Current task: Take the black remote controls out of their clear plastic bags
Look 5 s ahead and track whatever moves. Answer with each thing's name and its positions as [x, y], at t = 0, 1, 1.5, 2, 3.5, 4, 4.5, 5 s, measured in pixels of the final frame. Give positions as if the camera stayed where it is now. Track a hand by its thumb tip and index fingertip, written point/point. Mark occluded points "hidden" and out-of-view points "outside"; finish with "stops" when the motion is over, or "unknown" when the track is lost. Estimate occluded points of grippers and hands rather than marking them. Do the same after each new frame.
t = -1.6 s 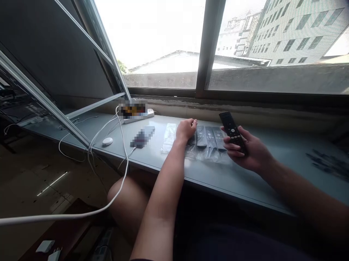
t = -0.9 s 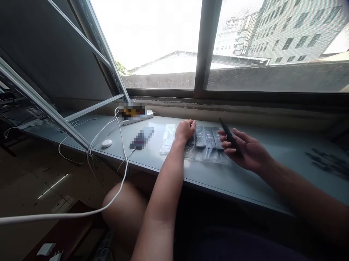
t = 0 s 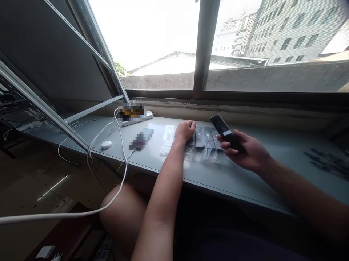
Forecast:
black remote control: [227, 135] [228, 134] [230, 135] [234, 131] [233, 144] stops
right hand: [231, 132]/[224, 130] [224, 137]/[225, 132] [225, 139]/[229, 134] [233, 129]/[235, 121] [230, 141]/[231, 137] [225, 141]/[221, 135] [224, 146]/[218, 140] [227, 142]/[224, 140]

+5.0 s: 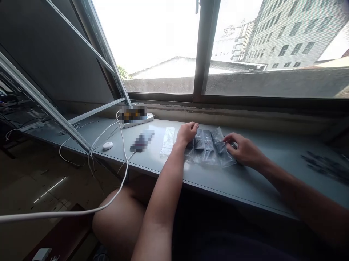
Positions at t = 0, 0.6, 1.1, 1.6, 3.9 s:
black remote control: [219, 142] [225, 143] [211, 139] [217, 145] [221, 149]
clear plastic bag: [221, 146] [227, 145] [213, 145] [218, 150] [220, 147]
left hand: [198, 124]/[199, 129] [208, 138]/[211, 127] [208, 131]/[215, 123] [205, 125]/[207, 118] [217, 127]/[215, 136]
right hand: [226, 144]/[223, 143] [229, 138]/[230, 137] [223, 139]/[225, 138] [211, 148]/[210, 149] [213, 146]/[213, 151]

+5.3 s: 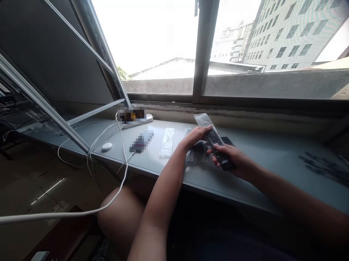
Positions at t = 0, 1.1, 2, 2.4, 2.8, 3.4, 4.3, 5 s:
black remote control: [219, 149] [230, 145] [226, 148] [228, 147] [223, 151] [223, 152] [225, 148] [222, 157]
clear plastic bag: [210, 135] [187, 120] [199, 130] [204, 129] [202, 129] [193, 131] [199, 131] [198, 132]
left hand: [215, 125]/[218, 135] [187, 115]/[192, 113] [183, 115]/[185, 116] [202, 124]/[200, 123] [199, 129]/[197, 121] [191, 118]/[196, 113] [196, 121]/[196, 118] [199, 122]/[210, 117]
right hand: [212, 145]/[211, 149] [222, 139]/[218, 138] [216, 144]/[211, 140] [218, 142]/[215, 139] [213, 148]/[210, 144] [214, 149]/[207, 144] [215, 144]/[212, 141] [213, 153]/[204, 153]

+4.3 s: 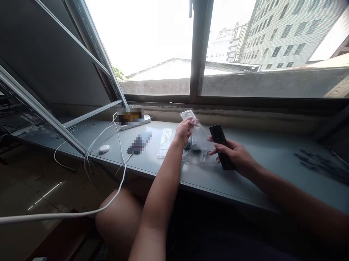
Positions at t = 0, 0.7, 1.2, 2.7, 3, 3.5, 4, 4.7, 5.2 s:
black remote control: [222, 147] [219, 156] [219, 153] [221, 149] [221, 146] [224, 144] [224, 142] [222, 143] [225, 142]
clear plastic bag: [196, 131] [196, 132] [202, 136] [166, 146] stops
left hand: [194, 121]/[193, 118] [196, 122]/[208, 117] [198, 115]/[203, 120] [181, 129]/[174, 121] [198, 117]/[198, 113] [192, 124]/[195, 124] [194, 124]/[197, 125] stops
right hand: [213, 144]/[210, 140] [210, 153]/[202, 153] [211, 149]/[204, 149] [221, 136]/[208, 141] [222, 136]/[212, 140] [224, 136]/[215, 136] [224, 137]/[214, 136] [225, 137]/[215, 136] [224, 137]/[212, 136]

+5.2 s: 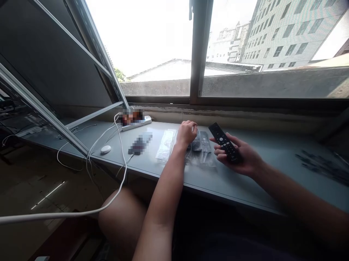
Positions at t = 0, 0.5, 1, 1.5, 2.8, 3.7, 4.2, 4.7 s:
black remote control: [225, 143] [221, 144] [221, 145] [222, 144] [219, 144] [221, 142] [225, 137] [223, 150]
right hand: [223, 137]/[212, 137] [223, 139]/[215, 137] [223, 138]/[214, 137] [221, 139]/[213, 137] [221, 139]/[216, 137] [219, 141]/[219, 136] [222, 137]/[225, 132] [221, 145]/[216, 139]

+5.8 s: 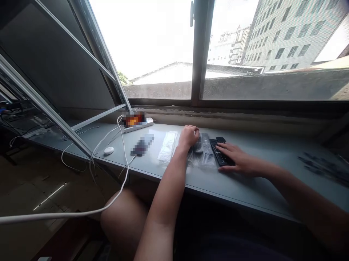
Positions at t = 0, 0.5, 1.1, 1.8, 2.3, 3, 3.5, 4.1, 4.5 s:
black remote control: hidden hidden hidden hidden [191, 146] [196, 141] [219, 148] stops
clear plastic bag: hidden hidden hidden hidden [190, 152] [197, 146] [222, 153] stops
left hand: [197, 131]/[200, 132] [197, 131]/[199, 131] [197, 133]/[197, 134] [193, 135]/[192, 133] [191, 137]/[185, 126] [194, 127]/[193, 122] [214, 128]/[214, 124] [214, 129]/[225, 136] [211, 126]/[222, 132]
right hand: [218, 169]/[214, 147] [215, 163]/[209, 147] [215, 161]/[212, 144] [215, 160]/[212, 146] [215, 160]/[211, 146] [221, 141]/[211, 141] [215, 146]/[210, 148] [214, 147]/[211, 150] [214, 149]/[211, 151]

